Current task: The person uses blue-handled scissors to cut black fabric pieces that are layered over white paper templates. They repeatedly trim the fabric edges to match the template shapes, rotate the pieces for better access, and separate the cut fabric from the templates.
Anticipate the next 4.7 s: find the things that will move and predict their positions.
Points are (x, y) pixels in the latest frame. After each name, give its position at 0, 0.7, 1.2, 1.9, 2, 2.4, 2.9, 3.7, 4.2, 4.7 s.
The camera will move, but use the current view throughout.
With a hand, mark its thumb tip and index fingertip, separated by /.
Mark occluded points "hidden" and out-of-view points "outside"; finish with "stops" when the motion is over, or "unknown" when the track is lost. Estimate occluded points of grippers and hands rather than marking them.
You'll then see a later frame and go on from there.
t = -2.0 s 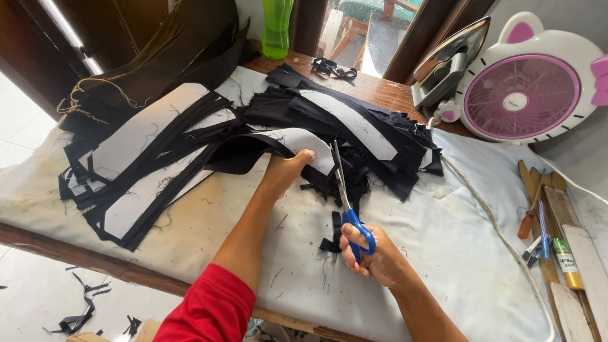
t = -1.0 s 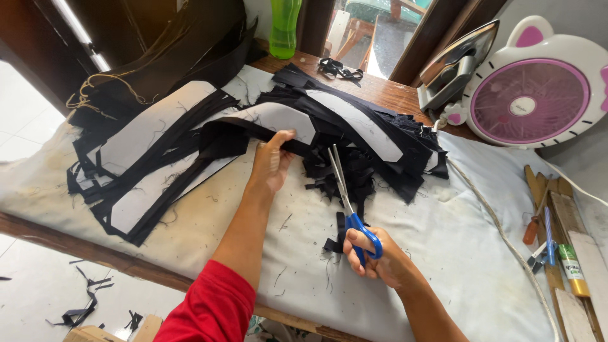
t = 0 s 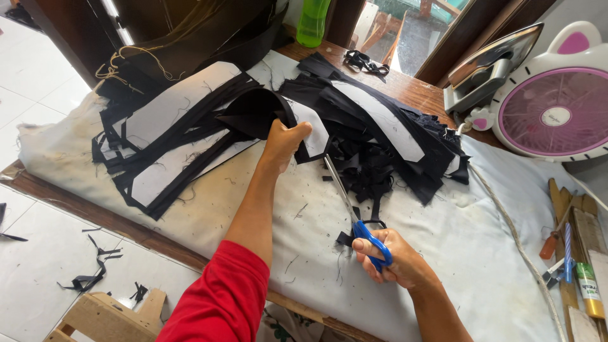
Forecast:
blue-handled scissors: (354, 219) (355, 220) (354, 219) (367, 207) (365, 207) (369, 204) (433, 187) (429, 189) (439, 186) (458, 183)
black fabric piece with white template: (274, 108) (274, 108) (275, 109) (233, 83) (154, 73) (165, 99) stops
black fabric piece with white template: (380, 119) (380, 119) (380, 119) (380, 119) (380, 119) (380, 119) (380, 119) (382, 122) (388, 112) (384, 169)
left hand: (307, 132)/(283, 136) (309, 131)/(285, 138) (309, 132)/(285, 138) (244, 84)/(250, 130) (165, 68)/(194, 88) (219, 79)/(225, 88) (395, 155)/(400, 117) (383, 157)/(409, 124) (397, 120)/(408, 120) (380, 166)/(420, 156)
right hand: (352, 242)/(364, 263) (351, 244)/(361, 262) (350, 244)/(359, 256) (360, 227)/(365, 247) (358, 227)/(363, 246) (362, 224)/(366, 244) (407, 196)/(401, 210) (406, 198)/(398, 202) (413, 199)/(405, 200) (413, 202)/(423, 192)

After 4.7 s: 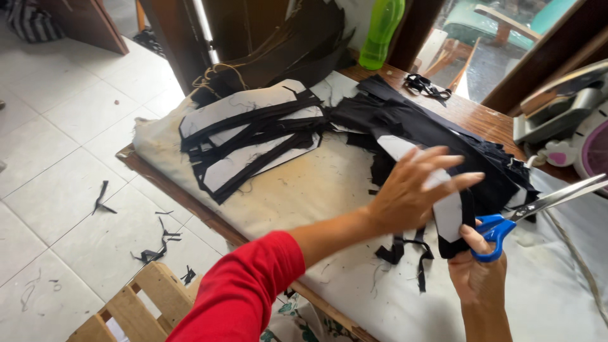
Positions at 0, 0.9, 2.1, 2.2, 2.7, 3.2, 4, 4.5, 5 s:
blue-handled scissors: (518, 214) (506, 212) (518, 231) (510, 224) (497, 214) (430, 216) (419, 214) (423, 213) (419, 216)
black fabric piece with white template: (432, 185) (442, 177) (429, 208) (443, 187) (418, 190) (354, 151) (353, 153) stops
left hand: (430, 184)/(472, 176) (453, 193)/(449, 185) (437, 214)/(440, 211) (415, 183)/(429, 192) (464, 221)/(454, 211) (411, 158)/(412, 154) (418, 168)/(416, 165) (421, 174)/(419, 174) (415, 173)/(416, 174)
right hand: (463, 228)/(476, 219) (463, 224)/(460, 219) (478, 222)/(473, 226) (479, 219)/(464, 226) (451, 227)/(452, 227) (423, 235)/(403, 247) (423, 232)/(397, 247) (422, 230)/(401, 247) (410, 233)/(401, 253)

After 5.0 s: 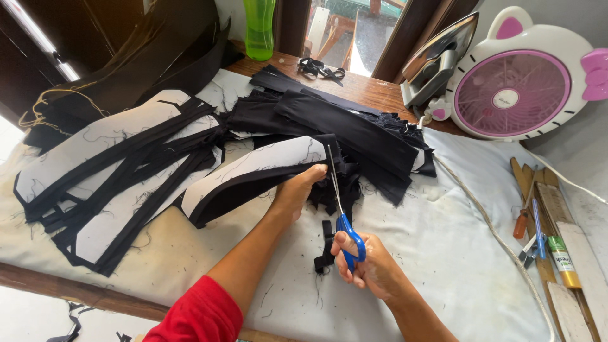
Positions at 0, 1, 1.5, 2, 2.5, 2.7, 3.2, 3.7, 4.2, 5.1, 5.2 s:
blue-handled scissors: (341, 212) (343, 212) (345, 209) (346, 209) (344, 212) (343, 212) (341, 215) (340, 213) (343, 213) (357, 203) (364, 201)
black fabric piece with white template: (257, 173) (258, 173) (258, 173) (260, 176) (258, 173) (258, 173) (250, 169) (252, 161) (256, 161) (259, 160) (265, 165)
left hand: (327, 168)/(328, 168) (328, 172)/(332, 171) (329, 172)/(336, 174) (333, 176)/(341, 179) (329, 173)/(333, 174) (328, 171)/(331, 172) (316, 156)/(319, 150) (309, 167)/(301, 171) (312, 174)/(322, 144) (316, 171)/(326, 145) (326, 162)/(330, 152)
right hand: (337, 233)/(335, 255) (340, 230)/(336, 255) (350, 229)/(331, 247) (349, 226)/(336, 249) (341, 230)/(337, 254) (338, 233)/(338, 255) (334, 236)/(336, 257) (347, 233)/(334, 255) (345, 233)/(338, 256) (353, 224)/(343, 241) (361, 216)/(347, 230)

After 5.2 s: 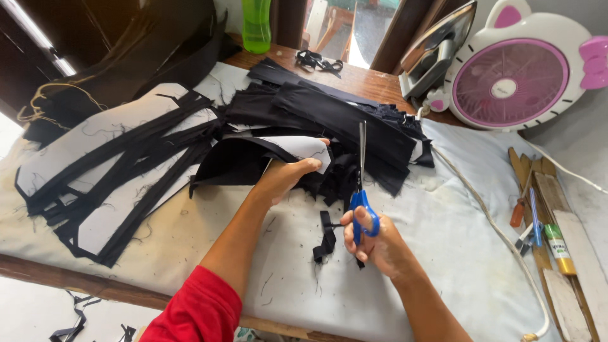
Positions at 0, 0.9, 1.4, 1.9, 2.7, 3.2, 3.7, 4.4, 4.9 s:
blue-handled scissors: (361, 190) (333, 212) (333, 212) (371, 183) (387, 180) (381, 181) (394, 182) (411, 171) (399, 174)
black fabric piece with white template: (262, 154) (240, 129) (239, 129) (290, 151) (330, 174) (333, 200) (307, 170) (307, 205) (302, 212)
left hand: (323, 150)/(327, 142) (294, 146)/(293, 147) (295, 146)/(296, 148) (299, 172)/(298, 173) (268, 148)/(273, 164) (321, 156)/(334, 169) (270, 169)/(303, 148) (369, 290)/(359, 295) (352, 196)/(343, 192)
right hand: (358, 205)/(344, 219) (336, 230)/(343, 252) (333, 234)/(342, 252) (372, 204)/(348, 211) (356, 217)/(351, 208) (354, 218)/(362, 204) (359, 201)/(362, 201) (375, 207)/(382, 191) (370, 210)/(374, 194)

